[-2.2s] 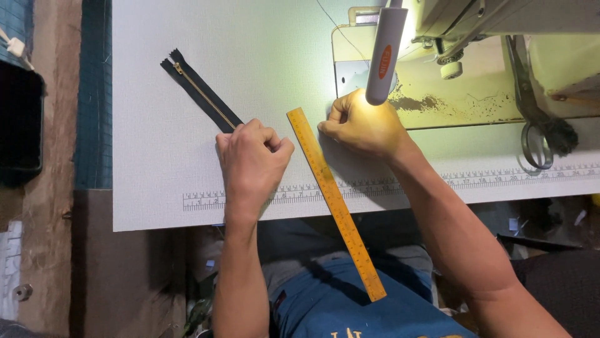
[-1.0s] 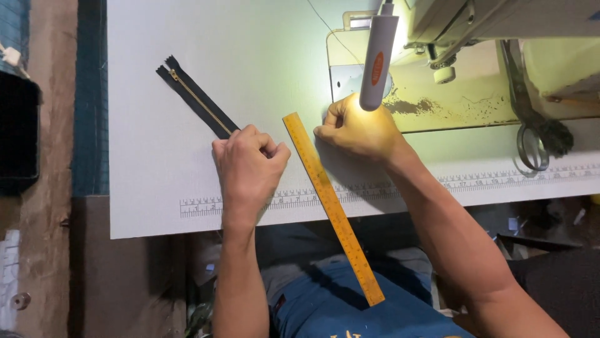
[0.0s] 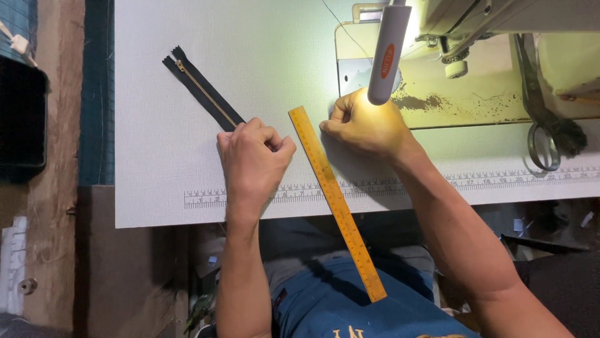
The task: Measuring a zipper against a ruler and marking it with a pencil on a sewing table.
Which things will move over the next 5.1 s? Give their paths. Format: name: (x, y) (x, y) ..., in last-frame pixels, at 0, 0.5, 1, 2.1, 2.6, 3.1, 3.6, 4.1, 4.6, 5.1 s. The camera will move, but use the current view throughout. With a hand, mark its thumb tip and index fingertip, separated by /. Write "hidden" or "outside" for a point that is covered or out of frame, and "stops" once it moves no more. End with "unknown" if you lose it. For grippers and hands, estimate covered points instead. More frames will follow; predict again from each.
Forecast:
black zipper with brass teeth: (216, 105) (216, 105) (216, 105) (233, 108) (229, 103) (224, 103) (225, 105) (225, 105) (216, 110) (217, 107)
yellow-orange ruler: (337, 204) (337, 204) (337, 204) (347, 226) (320, 167) (305, 150) (305, 149) (303, 148) (279, 156) (280, 158)
yellow pencil: hidden hidden hidden hidden hidden (553, 176) (309, 76) (380, 194) (376, 148) (283, 100)
left hand: (285, 143)/(282, 161) (284, 143)/(283, 161) (290, 138)/(281, 157) (337, 179)/(320, 147) (311, 136)/(296, 100) (303, 145)/(275, 86) (301, 141)/(275, 84) (301, 142)/(273, 85) (278, 154)/(248, 94) (276, 152)/(250, 93)
right hand: (329, 126)/(336, 135) (326, 126)/(335, 135) (326, 140)/(327, 132) (358, 180)/(360, 170) unknown

